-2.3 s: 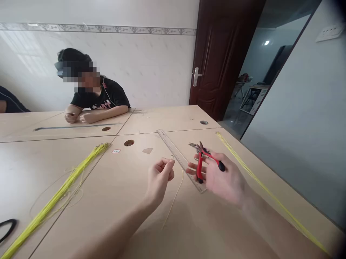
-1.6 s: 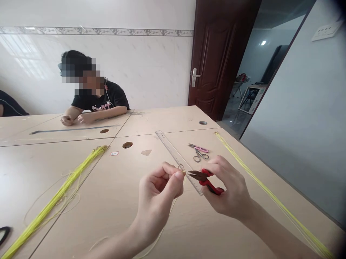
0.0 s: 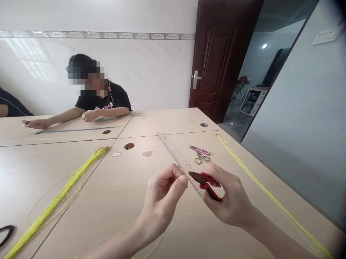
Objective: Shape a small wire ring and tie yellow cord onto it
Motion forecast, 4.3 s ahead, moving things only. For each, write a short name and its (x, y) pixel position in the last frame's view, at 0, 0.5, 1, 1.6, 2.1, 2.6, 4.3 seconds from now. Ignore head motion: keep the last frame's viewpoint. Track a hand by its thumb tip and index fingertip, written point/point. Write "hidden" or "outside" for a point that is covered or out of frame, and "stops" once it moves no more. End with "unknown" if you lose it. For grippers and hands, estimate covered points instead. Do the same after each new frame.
red-handled pliers: (205, 183) (204, 179) (211, 166) (207, 180) (215, 153) (221, 157) (225, 165)
small wire ring with yellow cord: (187, 172) (188, 167) (198, 152) (188, 164) (189, 160) (187, 181) (187, 178)
left hand: (184, 172)/(182, 190) (210, 233)/(203, 244) (223, 228)/(215, 218) (191, 167)/(190, 180) (187, 164)/(185, 177) (189, 177)/(188, 191) (187, 180)/(189, 186)
right hand: (208, 192)/(202, 188) (208, 195)/(208, 190) (211, 182)/(208, 176) (208, 190)/(203, 184) (213, 158)/(214, 153) (222, 162)/(226, 158) (187, 182)/(186, 180)

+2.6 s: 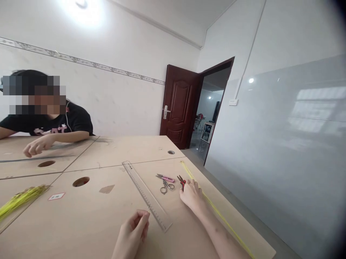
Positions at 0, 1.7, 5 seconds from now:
red-handled pliers: (182, 183) (184, 190) (184, 190)
right hand: (183, 188)/(187, 184) (149, 214)/(149, 212) (151, 212)/(152, 213)

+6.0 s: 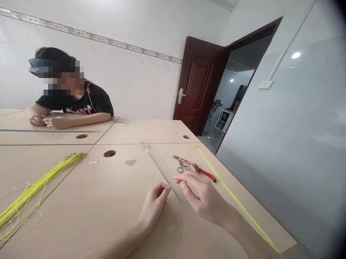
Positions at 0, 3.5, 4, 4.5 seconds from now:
clear plastic ruler: (163, 170) hidden hidden (238, 167)

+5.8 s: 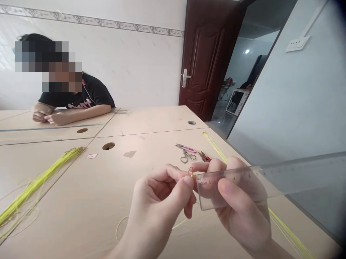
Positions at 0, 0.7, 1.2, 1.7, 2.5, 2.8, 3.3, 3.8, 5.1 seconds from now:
clear plastic ruler: (276, 180) (277, 188) (278, 187) (278, 187) (277, 191) (275, 192) (273, 196) stops
small wire ring with yellow cord: (191, 173) (203, 186) stops
left hand: (192, 175)/(192, 196) (205, 193)/(206, 208) (203, 192)/(205, 207) (204, 191)/(205, 206) (203, 194)/(209, 206) (203, 191)/(210, 200) (202, 192)/(209, 205) (198, 191)/(204, 205) (204, 191)/(207, 211)
right hand: (222, 182)/(226, 194) (228, 187)/(241, 207) (233, 191)/(252, 215) (230, 188)/(249, 213) (233, 192)/(238, 210) (231, 190)/(242, 216) (228, 188)/(249, 217) (228, 188)/(242, 215) (231, 192)/(254, 225)

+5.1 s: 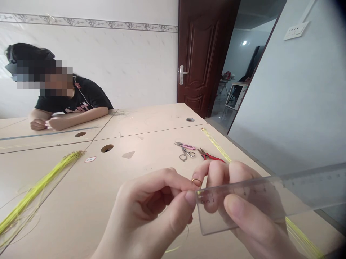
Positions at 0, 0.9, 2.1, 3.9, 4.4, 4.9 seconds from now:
clear plastic ruler: (276, 197) (275, 196) (275, 197) hidden (51, 152) (51, 152)
left hand: (199, 193)/(201, 216) (199, 193)/(206, 215) (197, 201)/(203, 212) unknown
right hand: (226, 195)/(255, 232) (223, 193)/(247, 231) (225, 195)/(247, 226) unknown

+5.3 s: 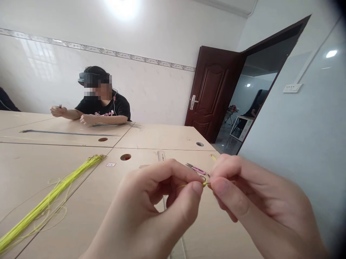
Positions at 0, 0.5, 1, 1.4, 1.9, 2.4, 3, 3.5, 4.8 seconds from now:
small wire ring with yellow cord: (206, 184) (209, 187) (208, 193) (213, 186) (217, 196) (217, 200) (217, 205) (217, 204) (221, 212)
left hand: (194, 183)/(204, 196) (202, 185)/(207, 202) (202, 185)/(204, 214) (191, 186)/(205, 200) (199, 190)/(215, 217) (203, 195)/(211, 209) (228, 198)/(206, 221) (230, 196)/(202, 217) (223, 202)/(216, 226)
right hand: (212, 175)/(216, 202) (216, 183)/(222, 207) (220, 196)/(209, 190) (217, 180)/(219, 204) (220, 186)/(226, 212) (222, 189)/(228, 216) (221, 194)/(218, 209) (221, 194)/(220, 210) (232, 209)/(224, 223)

